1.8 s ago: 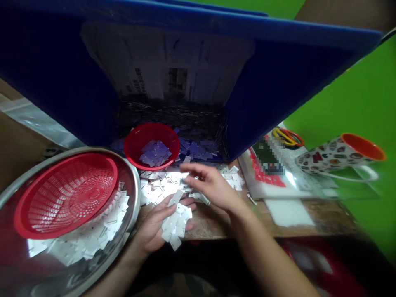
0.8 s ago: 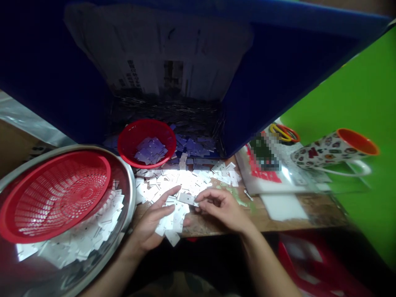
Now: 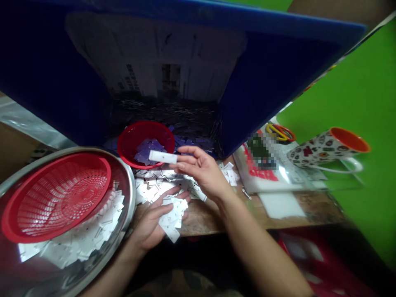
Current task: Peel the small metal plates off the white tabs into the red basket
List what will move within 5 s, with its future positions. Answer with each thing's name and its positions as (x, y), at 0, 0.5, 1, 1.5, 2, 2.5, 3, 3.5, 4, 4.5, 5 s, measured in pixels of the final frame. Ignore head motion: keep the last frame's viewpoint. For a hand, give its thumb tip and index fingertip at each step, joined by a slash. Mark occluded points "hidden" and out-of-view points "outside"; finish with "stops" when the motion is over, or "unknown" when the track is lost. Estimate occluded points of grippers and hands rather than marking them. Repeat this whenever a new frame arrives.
white tab with metal plate: hidden hidden (182, 208) (193, 189) (183, 180) hidden hidden hidden hidden hidden hidden
white tab with metal plate: hidden hidden hidden hidden hidden hidden hidden hidden (183, 193) (155, 151) hidden
right hand: (179, 169)/(182, 158) (183, 219)/(175, 209) (196, 205)/(190, 201) (201, 189)/(198, 192) (189, 177)/(187, 180) (180, 215)/(177, 200) (189, 200)/(184, 196) (190, 200)/(184, 191) (194, 193)/(188, 193) (177, 161)/(170, 152) (196, 196)/(189, 193)

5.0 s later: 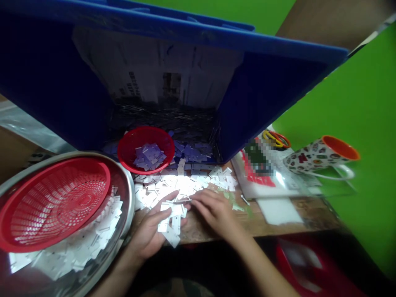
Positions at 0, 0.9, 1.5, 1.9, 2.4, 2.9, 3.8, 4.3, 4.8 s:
bunch of white tabs: (172, 223) (169, 222) (171, 224) (172, 222) (172, 222) (171, 221) (171, 210) (181, 209) (176, 214)
white tab with metal plate: hidden hidden (176, 209) (175, 191) (159, 163) hidden hidden hidden hidden
left hand: (173, 208)/(174, 192) (169, 208)/(172, 189) (169, 216)/(174, 191) (173, 210)/(173, 189) (173, 209)/(173, 188) (172, 209)/(174, 190) (174, 199)/(164, 179) (180, 205)/(174, 184) (169, 203)/(172, 187)
right hand: (194, 202)/(188, 199) (177, 194)/(169, 180) (185, 213)/(180, 205) (186, 185)/(182, 191) (169, 164)/(165, 164) (192, 210)/(176, 203) (184, 224)/(186, 198) (197, 212)/(195, 199) (189, 218)/(188, 203)

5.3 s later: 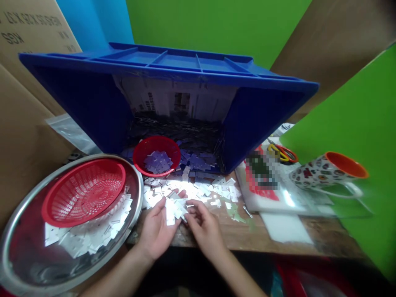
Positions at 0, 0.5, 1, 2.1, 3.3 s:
bunch of white tabs: (174, 210) (167, 213) hidden (170, 217) (163, 217)
white tab with metal plate: hidden (172, 207) (118, 210) hidden hidden
white tab with metal plate: hidden hidden hidden (184, 213) (177, 207)
right hand: (185, 213)/(185, 204) (177, 215)/(180, 219) (123, 219)/(126, 211) (195, 217)/(188, 211) (184, 200)/(187, 203)

